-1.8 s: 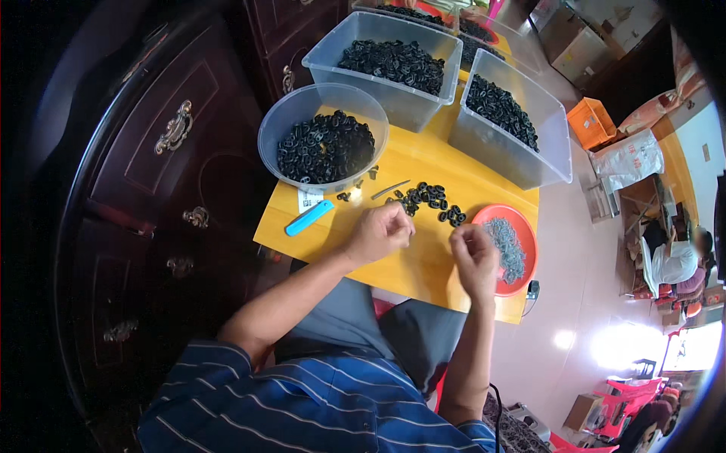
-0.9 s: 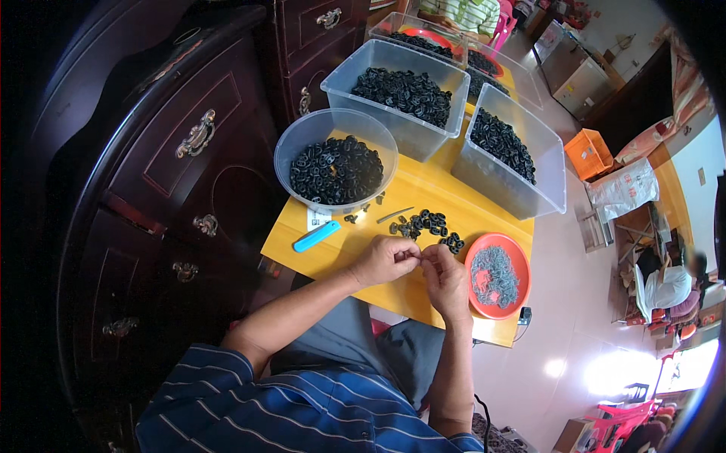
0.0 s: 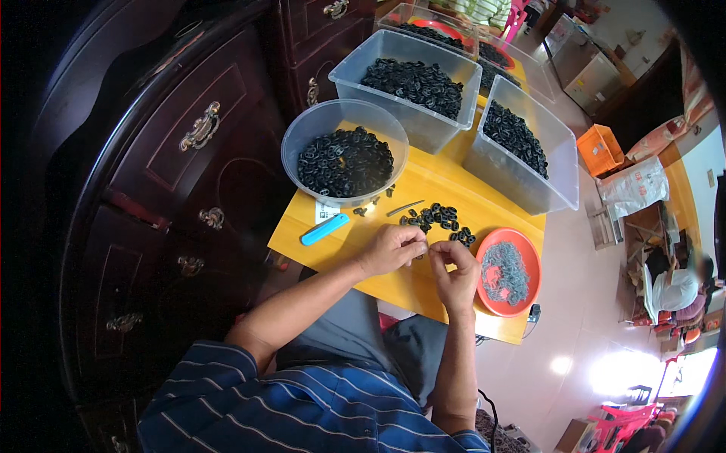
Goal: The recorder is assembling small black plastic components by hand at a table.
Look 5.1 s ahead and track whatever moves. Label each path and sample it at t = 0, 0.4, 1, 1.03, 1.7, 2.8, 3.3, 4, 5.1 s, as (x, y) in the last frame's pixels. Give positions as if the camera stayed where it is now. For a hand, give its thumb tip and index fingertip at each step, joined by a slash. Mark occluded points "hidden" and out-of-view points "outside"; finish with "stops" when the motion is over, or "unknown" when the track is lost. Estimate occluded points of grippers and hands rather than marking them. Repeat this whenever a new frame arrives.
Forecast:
small black plastic clip piece: hidden hidden hidden hidden hidden hidden (432, 258) (431, 257) (449, 270)
left hand: (424, 247)/(420, 251) (424, 244)/(420, 248) (426, 250)/(422, 251) (426, 250)/(421, 251) (424, 246)/(420, 250) (424, 245)/(423, 245) (425, 251)/(423, 249) (426, 254)/(424, 252) (448, 245)/(455, 234)
right hand: (434, 252)/(437, 250) (431, 249)/(432, 246) (433, 251)/(430, 259) (433, 251)/(430, 258) (491, 259)/(491, 258) (429, 254)/(430, 255) (437, 260)/(436, 251) (435, 259)/(439, 256) (456, 269)/(459, 266)

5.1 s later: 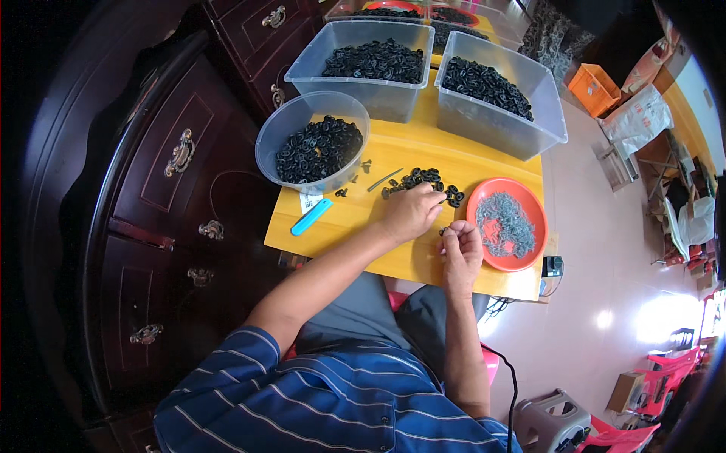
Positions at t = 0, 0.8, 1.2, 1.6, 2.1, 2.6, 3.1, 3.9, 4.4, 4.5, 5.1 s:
small black plastic clip piece: (444, 232) (443, 229) (439, 226) (438, 225) (450, 211) (461, 204) (441, 221) (434, 226) hidden hidden hidden
black oval plastic buckle: hidden (431, 212) (419, 209) (420, 213) (421, 212) (422, 212) (422, 211) (427, 221) stops
left hand: (439, 207)/(443, 195) (430, 215)/(429, 207) (415, 211)/(424, 203) (417, 213)/(427, 207) (439, 240)/(447, 232) (440, 251)/(444, 242) (422, 219)/(426, 206) (426, 228)/(432, 214) (423, 231)/(430, 220) stops
right hand: (450, 230)/(453, 226) (450, 228)/(452, 225) (446, 225)/(448, 222) (445, 223)/(447, 220) (457, 207)/(461, 204) (468, 204)/(472, 200) (448, 219)/(451, 216) (439, 224)/(443, 221) (434, 227)/(437, 223) stops

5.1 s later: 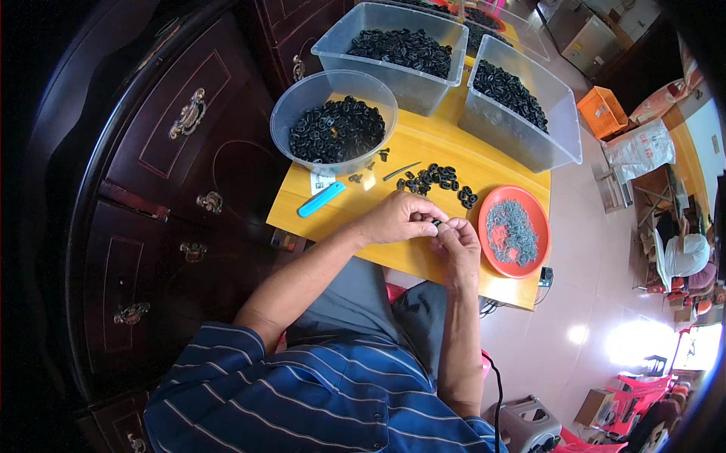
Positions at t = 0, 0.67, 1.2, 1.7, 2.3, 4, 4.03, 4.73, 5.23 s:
black oval plastic buckle: (437, 223) (438, 221) (438, 220) (437, 218) (435, 219) hidden hidden hidden (380, 192)
small black plastic piece: hidden hidden hidden hidden hidden (422, 194) (422, 194) (423, 197) (444, 223)
left hand: (434, 233)/(445, 220) (437, 229)/(443, 215) (439, 231)/(442, 214) (436, 225)/(445, 210) (435, 224)/(437, 213) (418, 204)/(421, 189) (419, 203)/(421, 190) (423, 203)/(420, 197) (439, 222)/(437, 221)
right hand: (443, 226)/(447, 224) (453, 220)/(453, 220) (452, 218)/(453, 219) (451, 217)/(452, 218) (446, 217)/(448, 219) (356, 304)/(357, 303) (357, 303)/(357, 303) (366, 292)/(364, 292) (415, 264)/(405, 258)

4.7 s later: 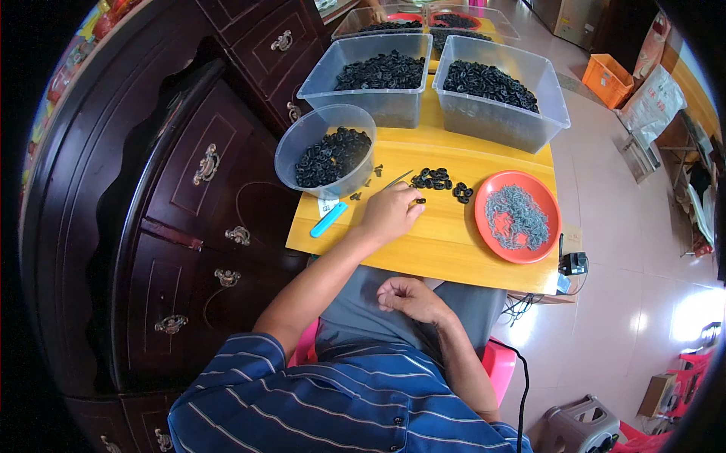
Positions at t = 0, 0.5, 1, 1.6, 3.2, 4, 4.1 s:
small black plastic piece: (420, 202) (441, 221) hidden hidden (430, 251) stops
left hand: (420, 207)/(417, 202) (436, 221)/(434, 220) (432, 242)/(430, 244) (496, 216)/(494, 213) (421, 254)/(423, 248) (420, 243)/(420, 233) (421, 243)/(420, 233)
right hand: (381, 299)/(380, 300) (414, 263)/(406, 260) (437, 245)/(438, 246) (408, 259)/(412, 258) (436, 251)/(438, 248) stops

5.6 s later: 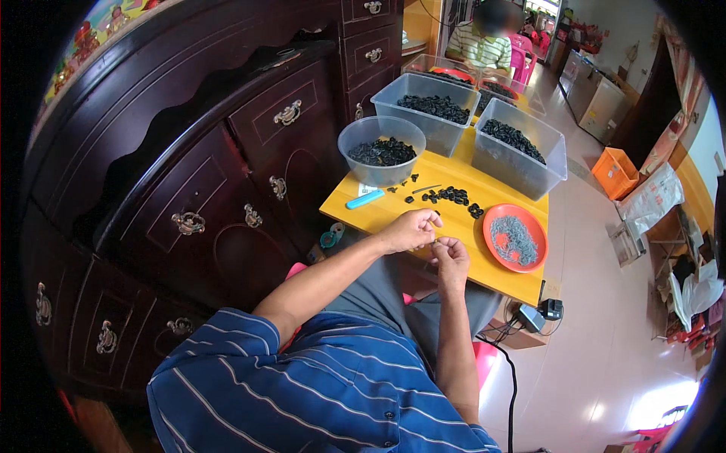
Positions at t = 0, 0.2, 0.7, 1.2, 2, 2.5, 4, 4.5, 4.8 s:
left hand: (434, 237)/(440, 228) (433, 236)/(439, 228) (427, 204)/(431, 194) (432, 208)/(429, 206) (431, 208)/(430, 209) (430, 216)/(431, 217) (424, 243)/(431, 233) (424, 247)/(433, 240) (429, 252)/(438, 234)

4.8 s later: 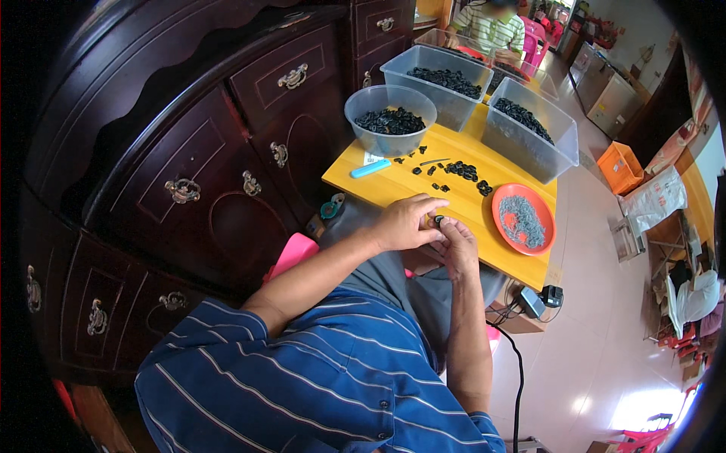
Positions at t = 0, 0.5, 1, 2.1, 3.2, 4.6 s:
right hand: (444, 221)/(438, 220) (446, 219)/(441, 220) (438, 222)/(434, 220) (444, 221)/(446, 214) (447, 222)/(452, 211) (448, 220)/(456, 214)

